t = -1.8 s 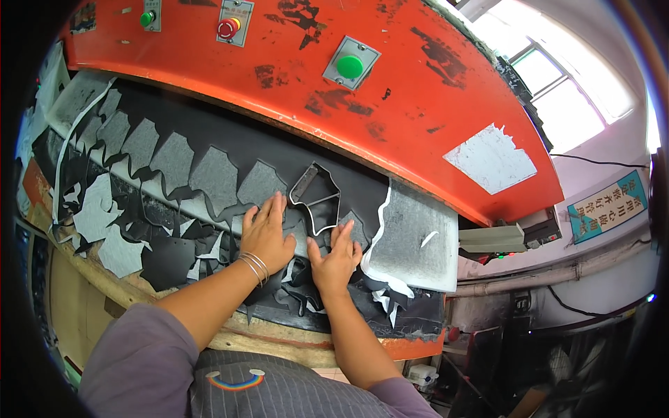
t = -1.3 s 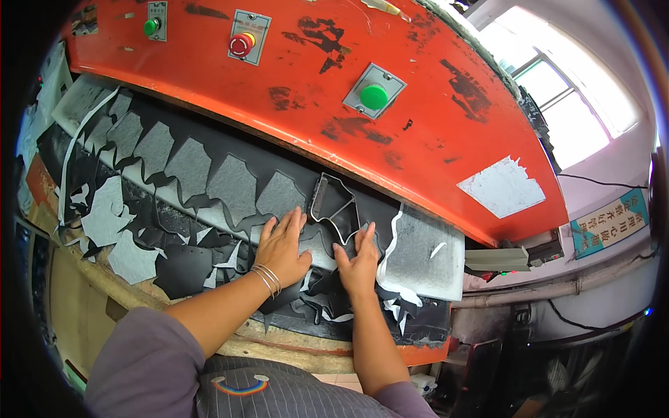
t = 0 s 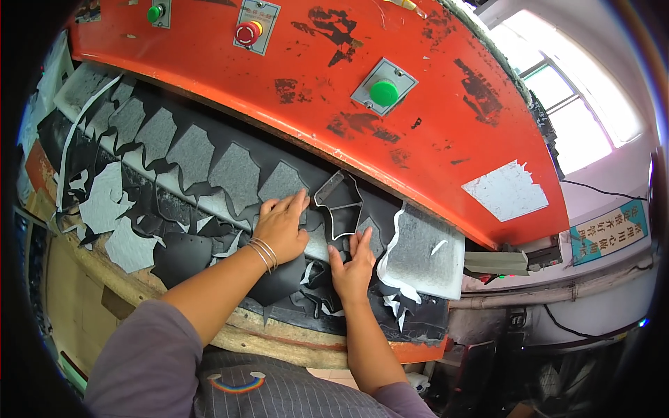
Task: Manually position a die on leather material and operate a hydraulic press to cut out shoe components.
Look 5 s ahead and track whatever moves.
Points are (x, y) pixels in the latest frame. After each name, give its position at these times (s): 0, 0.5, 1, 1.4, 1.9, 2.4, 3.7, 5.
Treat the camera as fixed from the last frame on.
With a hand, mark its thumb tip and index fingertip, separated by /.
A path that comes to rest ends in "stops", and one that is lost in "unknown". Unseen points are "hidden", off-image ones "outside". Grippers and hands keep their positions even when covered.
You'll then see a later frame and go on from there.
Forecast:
metal cutting die: (339, 204) (336, 202) (340, 213) (340, 213) (340, 213) (340, 213) (373, 204) (378, 203)
sliding press table with white cutting board: (251, 225) (251, 225) (251, 225) (251, 225) (225, 211) (241, 208) (244, 225) (244, 225)
black cut leather piece with grey back: (278, 280) (278, 280) (278, 280) (278, 280) (272, 276) (233, 288) (194, 271) (194, 271)
left hand: (300, 232)/(300, 189) (300, 234)/(297, 188) (254, 177)/(251, 150) (92, 38)/(72, 51) (251, 304)/(245, 275) (210, 308)/(218, 279) (334, 226)/(320, 213) (346, 241)/(343, 200)
right hand: (331, 250)/(372, 229) (331, 252)/(374, 230) (339, 253)/(380, 227) (346, 169)/(385, 168) (251, 369)/(268, 350) (268, 368)/(280, 347) (367, 226)/(387, 206) (375, 243)/(415, 225)

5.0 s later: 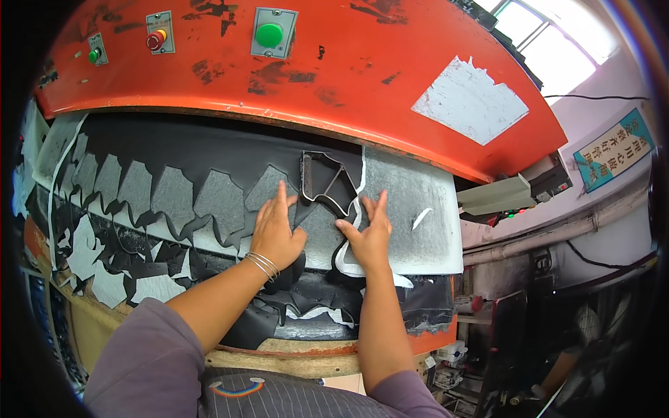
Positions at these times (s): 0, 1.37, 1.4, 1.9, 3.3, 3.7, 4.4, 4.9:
metal cutting die: (327, 182) (327, 182) (327, 182) (325, 179) hidden hidden (313, 179) (314, 314)
sliding press table with white cutting board: (225, 235) (225, 235) (225, 235) (225, 235) (225, 235) (214, 212) stops
black cut leather piece: (251, 326) (251, 326) (251, 326) (251, 326) (251, 326) (258, 325) (271, 308) (227, 303)
left hand: (296, 230)/(280, 183) (291, 221)/(284, 175) (289, 219)/(281, 173) (289, 223)/(279, 183) (72, 198)/(65, 188) (239, 343)/(224, 319) (240, 322)/(239, 299) (296, 321)/(313, 296)
right hand: (337, 224)/(383, 193) (341, 212)/(386, 179) (343, 212)/(388, 179) (335, 216)/(377, 182) (197, 286)/(219, 274) (232, 382)/(237, 365) (288, 207)/(328, 178) (309, 334)/(300, 298)

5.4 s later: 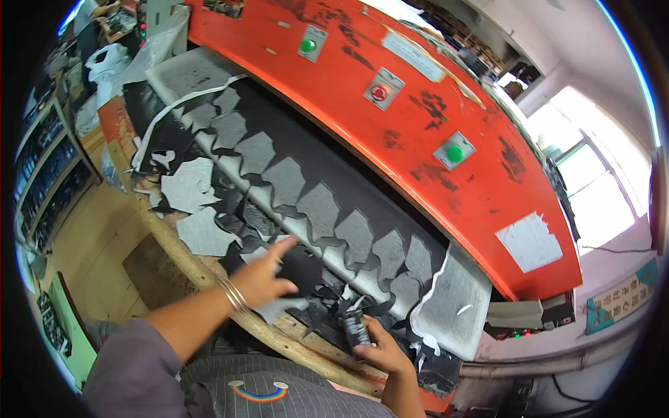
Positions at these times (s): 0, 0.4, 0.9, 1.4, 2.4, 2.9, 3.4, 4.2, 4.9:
metal cutting die: (356, 328) hidden hidden hidden hidden (339, 332) stops
black leather sheet: (319, 167) (319, 167) (319, 167) (319, 167) (319, 167) (319, 167) (311, 175) (304, 194) (308, 199)
grey-backed cut leather piece: (189, 184) (189, 184) (185, 170) (131, 147) hidden hidden hidden hidden hidden
grey-backed cut leather piece: (206, 232) (202, 250) (183, 202) (134, 156) hidden hidden hidden hidden hidden
black cut leather piece with grey back: (274, 303) (249, 269) (232, 277) (187, 229) hidden hidden hidden hidden hidden
black cut leather piece: (301, 270) (218, 228) (193, 181) (128, 142) hidden hidden hidden hidden hidden
left hand: (289, 285)/(290, 258) (198, 237)/(197, 219) (174, 187)/(173, 171) (119, 153)/(115, 151) unknown
right hand: (353, 349)/(352, 322) (253, 289)/(256, 242) (243, 288)/(244, 259) (190, 242)/(195, 236) (145, 350)/(130, 319) (336, 246)/(359, 228) (388, 245)/(405, 255) (385, 305)/(398, 297) (354, 340)/(374, 331)

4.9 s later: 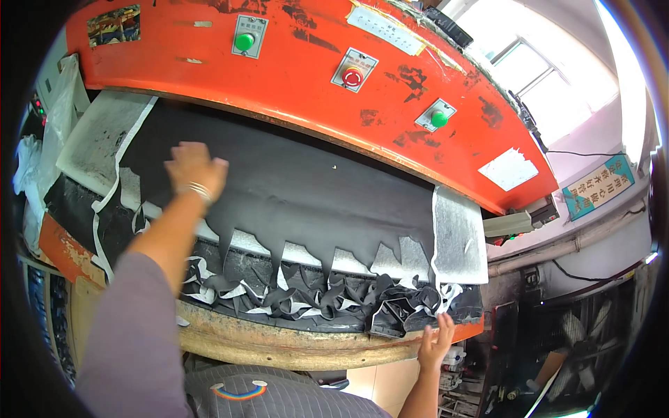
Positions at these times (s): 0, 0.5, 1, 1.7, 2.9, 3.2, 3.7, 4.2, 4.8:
metal cutting die: (392, 317) (391, 310) (398, 326) (295, 250) (141, 149) (150, 153) (147, 155) stops
black leather sheet: (293, 193) (249, 178) stops
left hand: (217, 165)/(197, 146) (232, 230)/(223, 200) (225, 297)/(217, 286) unknown
right hand: (425, 327)/(437, 314) (380, 329)/(399, 311) (400, 327)/(404, 321) (256, 248)/(261, 238) (123, 151)/(129, 152) (131, 178)/(150, 143) (134, 186)/(148, 149) stops

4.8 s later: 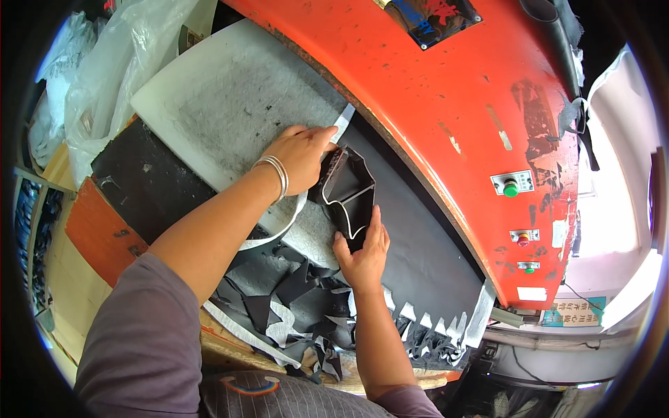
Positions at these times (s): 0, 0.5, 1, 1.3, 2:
metal cutting die: (348, 191) (349, 196) (347, 190) (347, 190) (368, 183)
left hand: (311, 158)/(333, 128) (312, 162)/(331, 126) (310, 157)/(331, 122) (310, 157)/(331, 122) (329, 152)/(338, 129)
right hand: (339, 238)/(379, 210) (339, 241)/(379, 213) (345, 242)/(382, 205) (340, 237)/(380, 206) (393, 253)/(431, 222)

